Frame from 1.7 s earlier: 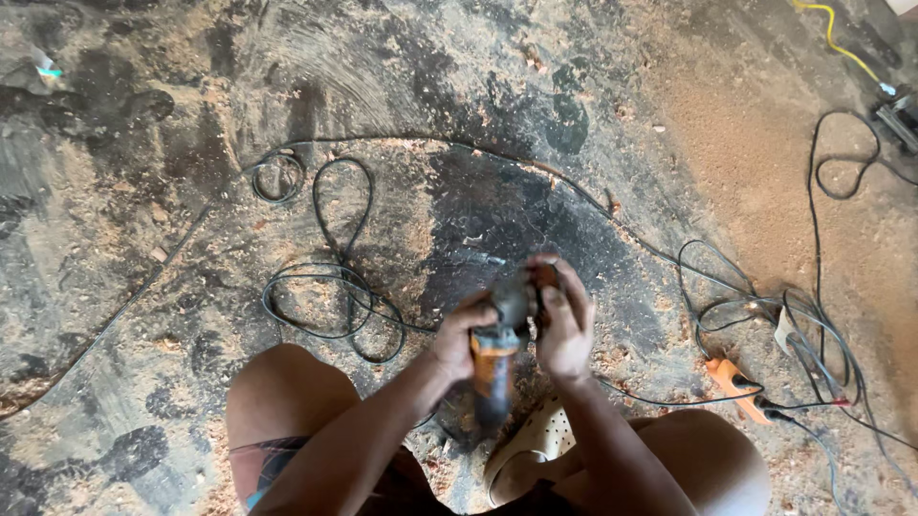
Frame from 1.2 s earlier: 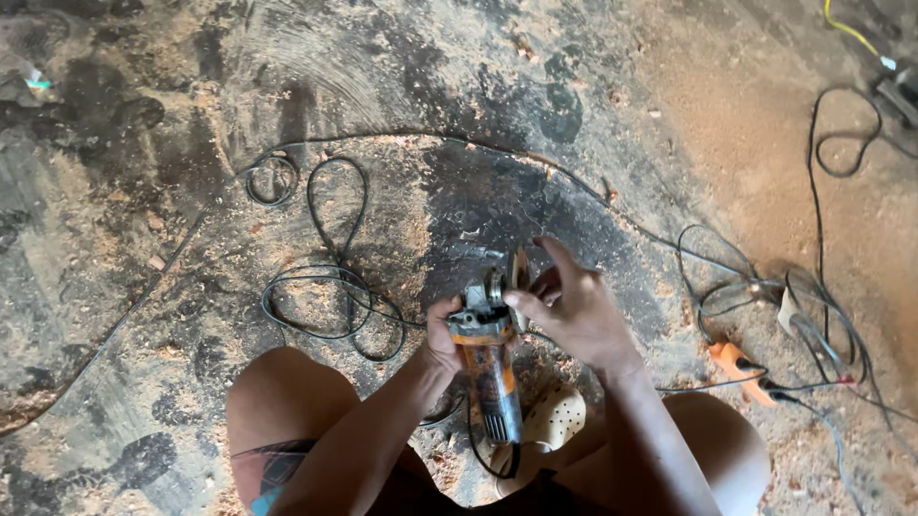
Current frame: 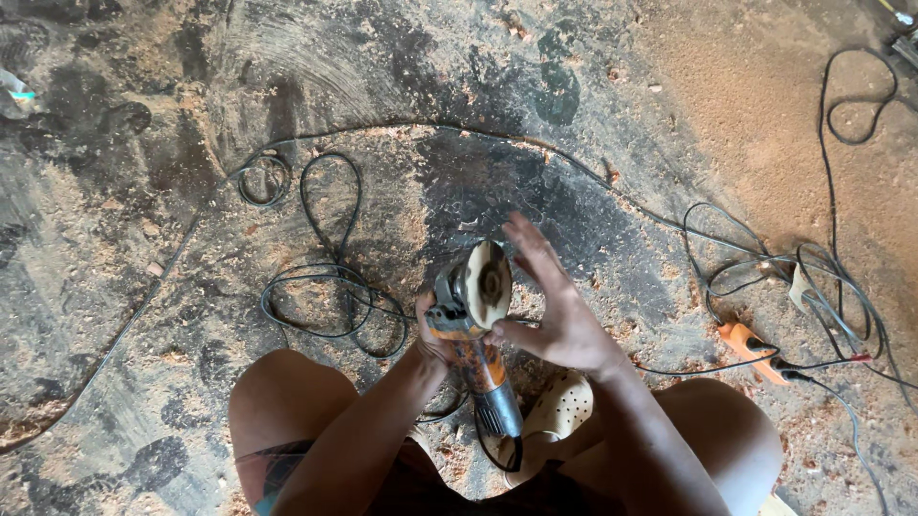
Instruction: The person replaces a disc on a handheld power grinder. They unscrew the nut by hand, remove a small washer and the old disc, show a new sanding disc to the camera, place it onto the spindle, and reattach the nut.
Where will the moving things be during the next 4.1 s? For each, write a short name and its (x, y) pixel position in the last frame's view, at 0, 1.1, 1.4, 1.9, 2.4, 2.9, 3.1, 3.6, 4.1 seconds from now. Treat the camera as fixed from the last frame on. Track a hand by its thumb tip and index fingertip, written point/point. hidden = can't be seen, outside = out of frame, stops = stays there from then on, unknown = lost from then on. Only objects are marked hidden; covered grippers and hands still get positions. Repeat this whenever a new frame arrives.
orange angle grinder: (476, 355) (474, 358) (476, 359) (474, 359) (475, 358) (473, 359) (468, 360) (465, 350) (474, 324)
worn white disc: (488, 284) (483, 289) (486, 287) (486, 288) (487, 286) (485, 289) (556, 229) (519, 289) (520, 290)
round metal flange washer: hidden hidden hidden hidden hidden hidden (466, 284) (462, 278) (494, 248)
left hand: (435, 291)/(490, 272) (428, 289)/(495, 284) (432, 290)/(500, 283) (429, 290)/(495, 283) (428, 292)/(492, 286) (423, 300)/(493, 285) (418, 295)/(474, 294) (411, 291)/(472, 288) (429, 270)/(474, 262)
right hand: (491, 327)/(520, 235) (502, 287)/(489, 272) (509, 303)/(491, 281) (502, 287)/(503, 258) (506, 295)/(502, 273) (499, 270)/(504, 286) (570, 224)/(545, 220) (527, 280)/(529, 295) (508, 252)/(502, 239)

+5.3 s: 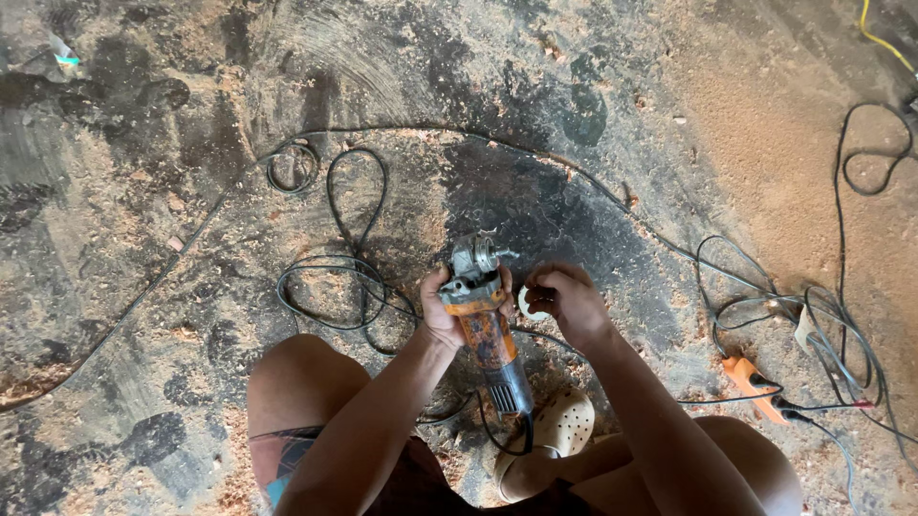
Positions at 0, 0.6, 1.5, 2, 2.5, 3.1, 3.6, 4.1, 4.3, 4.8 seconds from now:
orange angle grinder: (485, 330) (482, 310) (483, 304) (500, 304) (554, 287) (541, 282) (518, 283) (520, 288) (529, 283) (541, 226)
left hand: (440, 270)/(496, 270) (432, 254)/(476, 241) (433, 251)/(477, 243) (466, 246)/(499, 238) (544, 314)/(547, 296) (536, 344)/(523, 303) (530, 339)/(522, 317) (507, 315)/(505, 301) (516, 329)/(521, 318) (531, 279)/(532, 267)
right hand: (541, 280)/(534, 282) (523, 306)/(512, 300) (555, 295)/(554, 290) (542, 250)/(525, 249) (540, 283)/(534, 250) (536, 277)/(536, 258) (512, 273)/(513, 261) (529, 273)/(528, 256) (529, 259)/(530, 246) (591, 235)/(562, 240)

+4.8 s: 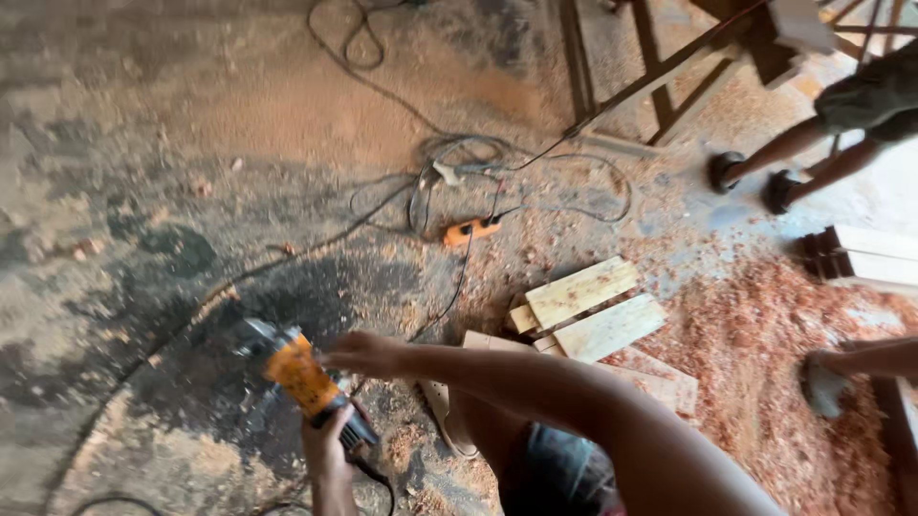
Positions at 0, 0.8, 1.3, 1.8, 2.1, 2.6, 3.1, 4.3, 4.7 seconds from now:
orange angle grinder: (306, 381) (371, 287) (541, 101) (547, 92) (551, 79) (552, 84) (547, 103) (517, 131) (513, 138)
black cable with red tape: (729, 24) (729, 24) (733, 30) (703, 28) (697, 35) (657, 74) hidden (842, 153) (665, 239)
left hand: (346, 406)/(338, 394) (410, 337)/(399, 330) (556, 130)/(543, 126) (567, 115)/(548, 119) (568, 106)/(552, 107) (569, 108)/(552, 111) (566, 126)/(547, 133) (542, 150)/(522, 163) (539, 159)/(518, 172)
right hand: (325, 362)/(324, 365) (819, 51)/(816, 50) outside (784, 0)/(777, 1) (767, 19)/(764, 19) (815, 83)/(808, 87) unknown

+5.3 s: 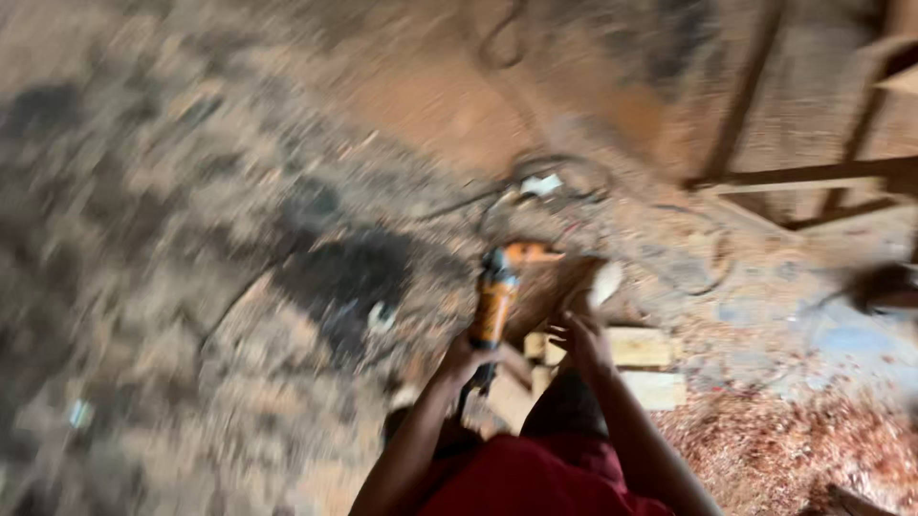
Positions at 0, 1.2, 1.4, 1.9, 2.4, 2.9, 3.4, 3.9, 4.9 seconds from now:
orange angle grinder: (492, 312) (370, 297) (372, 295) (368, 297) (370, 300) (369, 302) (360, 313) (357, 320) (356, 323)
left hand: (503, 357)/(498, 341) (388, 354)/(370, 329) (389, 350)/(373, 327) (383, 350)/(366, 324) (381, 349)/(371, 328) (378, 342)/(377, 335) (369, 336)/(377, 336) stops
right hand: (565, 315)/(554, 314) (365, 285)/(364, 281) (367, 285)/(365, 283) (362, 288)/(357, 285) (366, 289)/(362, 287) (364, 293)/(361, 289) (356, 309)/(348, 305) (351, 316)/(345, 314) (350, 317)/(344, 316)

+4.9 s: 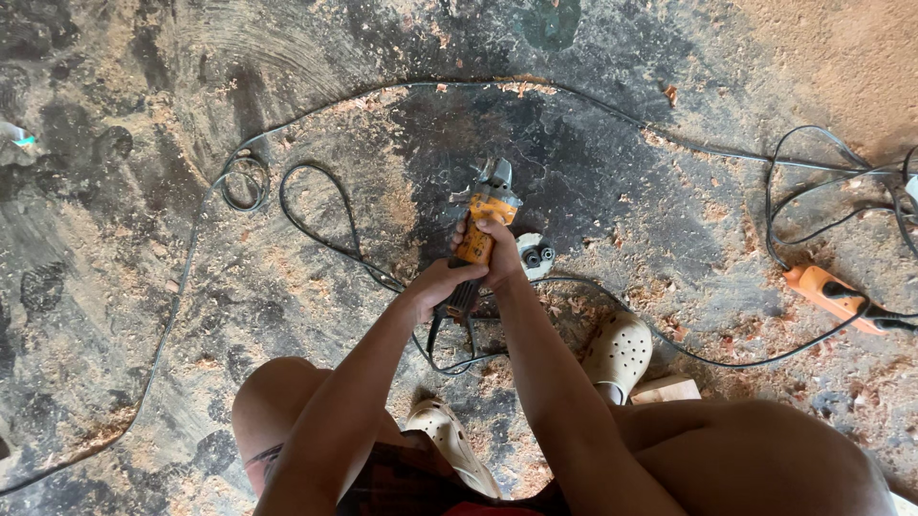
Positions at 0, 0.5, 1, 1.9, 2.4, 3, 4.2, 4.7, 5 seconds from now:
orange angle grinder: (479, 238) (481, 239) (478, 239) (467, 240) (455, 235) stops
round metal flange washer: (531, 259) (531, 259) (531, 259) (531, 259) (536, 253) (568, 190) (659, 198) (663, 205) (655, 239)
left hand: (484, 269)/(478, 282) (484, 271)/(477, 284) (484, 273)/(478, 284) (480, 274)/(478, 263) (474, 262)/(470, 253) (475, 261)/(471, 257) (480, 258)/(480, 256) stops
right hand: (480, 224)/(468, 216) (482, 225)/(468, 216) (480, 224)/(468, 218) (463, 226)/(454, 224) (537, 265)/(543, 249) (556, 199)/(557, 187) (679, 202)/(678, 177) (639, 230)/(685, 177) (626, 265)/(677, 206)

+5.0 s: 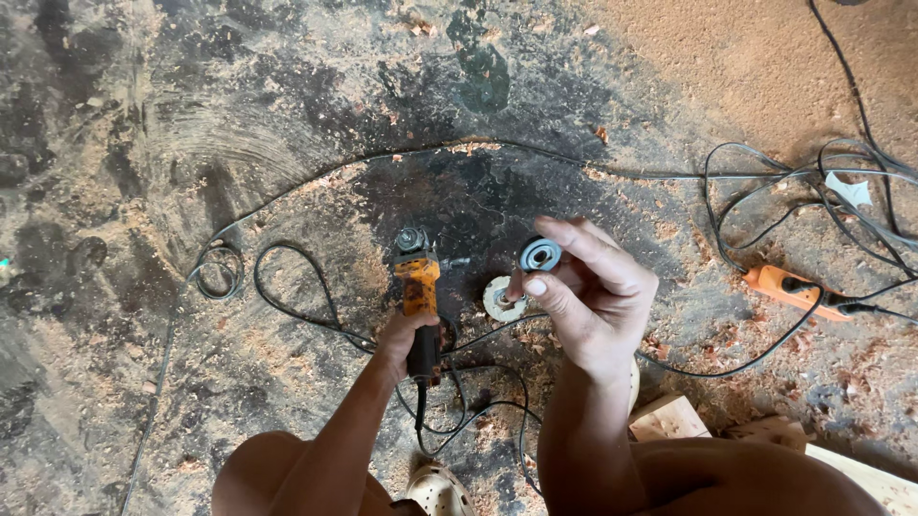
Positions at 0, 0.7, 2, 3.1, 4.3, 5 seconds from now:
orange angle grinder: (419, 301) (424, 301) (415, 314) (438, 321) (458, 308) (463, 314)
round metal flange washer: (539, 257) (555, 421) (492, 236) (457, 261) (492, 248) (473, 250)
left hand: (437, 321)/(436, 317) (443, 322)/(442, 320) (440, 339)/(429, 297) (456, 355)/(432, 310) (468, 350)/(438, 309) (478, 355)/(461, 310)
right hand: (527, 282)/(547, 228) (560, 438)/(552, 373) (502, 234)/(481, 210) (458, 277)/(448, 249) (486, 273)/(479, 241) (476, 265)/(471, 238)

